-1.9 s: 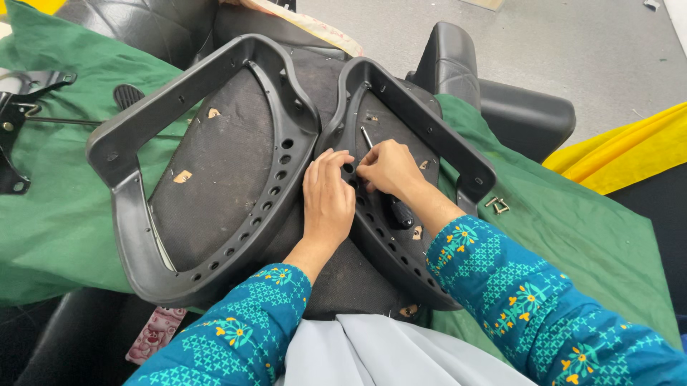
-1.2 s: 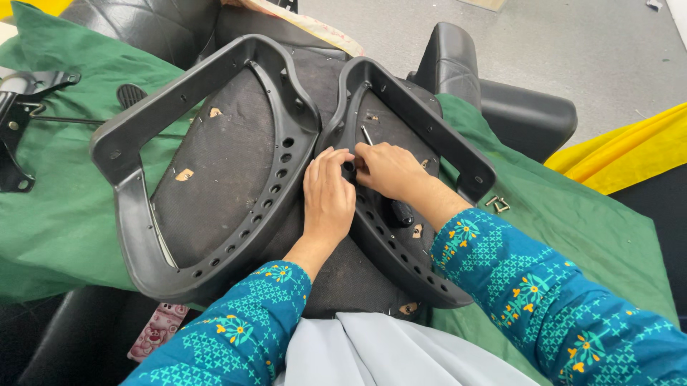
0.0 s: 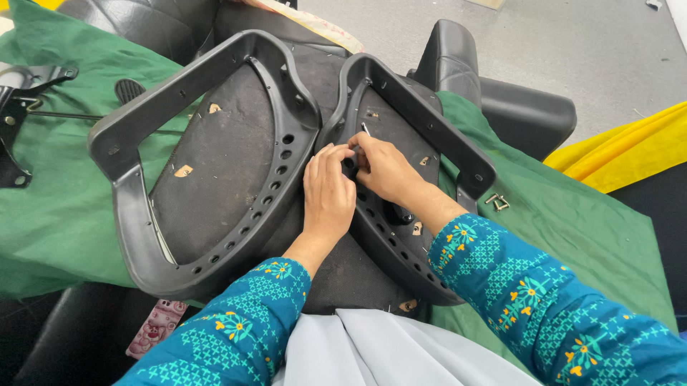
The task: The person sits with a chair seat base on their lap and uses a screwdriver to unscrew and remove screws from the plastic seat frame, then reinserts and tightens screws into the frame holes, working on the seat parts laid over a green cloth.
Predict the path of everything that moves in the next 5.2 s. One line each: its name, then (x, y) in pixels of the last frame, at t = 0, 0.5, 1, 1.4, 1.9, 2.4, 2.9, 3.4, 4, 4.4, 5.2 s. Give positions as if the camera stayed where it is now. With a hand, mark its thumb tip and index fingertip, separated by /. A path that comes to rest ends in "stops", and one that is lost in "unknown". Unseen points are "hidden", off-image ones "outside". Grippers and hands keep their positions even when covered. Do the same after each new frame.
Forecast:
left hand: (343, 175)/(348, 151) (343, 177)/(347, 152) (343, 177)/(348, 153) (342, 176)/(347, 152) (342, 177)/(348, 152) (343, 176)/(348, 151) (344, 176)/(350, 150) (354, 163)/(355, 143) (358, 167)/(356, 164) (358, 172)/(355, 172) (357, 167)/(364, 159)
right hand: (361, 172)/(353, 149) (362, 166)/(361, 159) (359, 170)/(356, 148) (359, 168)/(359, 154) (361, 171)/(360, 156) (360, 166)/(360, 158) (359, 169)/(358, 153) (364, 163)/(368, 150) (381, 187)/(389, 162) stops

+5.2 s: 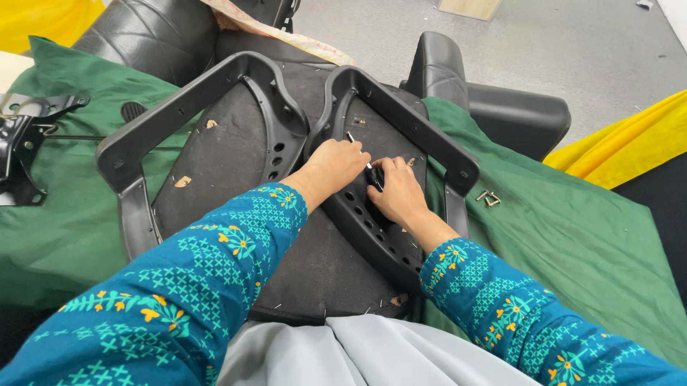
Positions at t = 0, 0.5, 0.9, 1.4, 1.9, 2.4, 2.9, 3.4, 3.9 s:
left hand: (350, 169)/(357, 161) (352, 166)/(356, 156) (354, 168)/(354, 158) (351, 164)/(350, 161) (343, 164)/(344, 164) (350, 167)/(350, 168) (352, 154)/(357, 142) (371, 136)/(355, 131) (377, 141)/(360, 133)
right hand: (371, 190)/(377, 165) (370, 189)/(374, 165) (372, 190)/(376, 166) (371, 190)/(375, 167) (370, 191)/(374, 167) (372, 189)/(375, 166) (373, 191)/(381, 167) (382, 140)/(380, 132) (383, 140)/(384, 141)

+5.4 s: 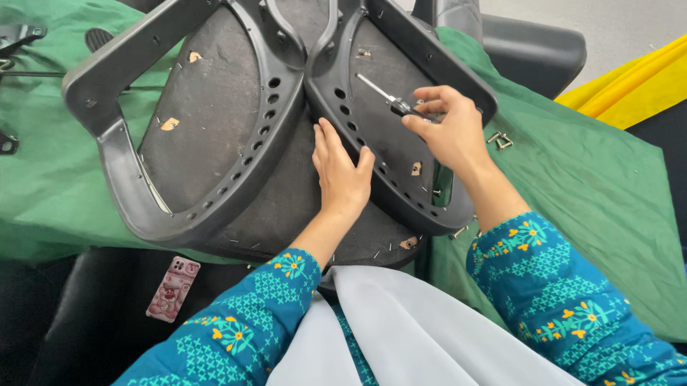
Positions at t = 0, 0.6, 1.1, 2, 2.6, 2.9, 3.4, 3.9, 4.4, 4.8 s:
black-handled screwdriver: (405, 108) (426, 92) (411, 81) (390, 67) (381, 68) (378, 77) (382, 68) (384, 75) (387, 69) (391, 72)
black plastic armrest frame: (375, 162) (360, 158) (359, 160) (357, 162) (356, 170) stops
left hand: (368, 150)/(321, 121) (337, 108)/(322, 78) (341, 118)/(357, 124) (357, 133)/(354, 126) (358, 140)/(348, 132) (356, 136)/(348, 133) (357, 156)/(347, 118) (363, 158)/(333, 109) stops
right hand: (407, 120)/(419, 91) (433, 62)/(462, 29) (408, 55)/(432, 17) (380, 36)/outside (386, 30)/outside (365, 38)/(385, 14) (393, 33)/(387, 3) (388, 30)/(390, 4) (392, 34)/(400, 10) (389, 30)/(399, 10)

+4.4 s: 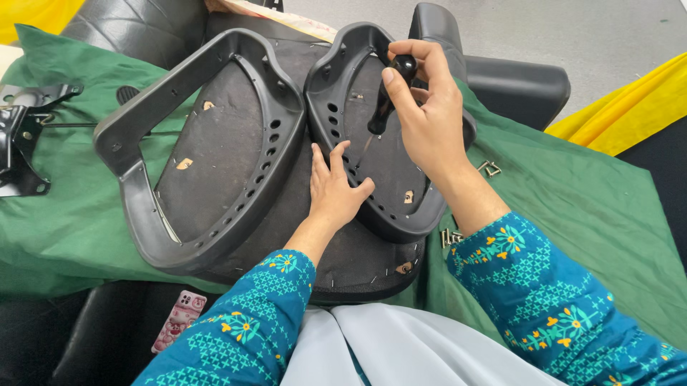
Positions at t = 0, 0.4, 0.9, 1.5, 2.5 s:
left hand: (370, 184)/(344, 140) (369, 185)/(343, 140) (361, 169)/(355, 163) stops
right hand: (390, 78)/(397, 59) (388, 76)/(396, 59) (403, 80)/(401, 70) (409, 76)/(421, 49) (391, 68)/(404, 55)

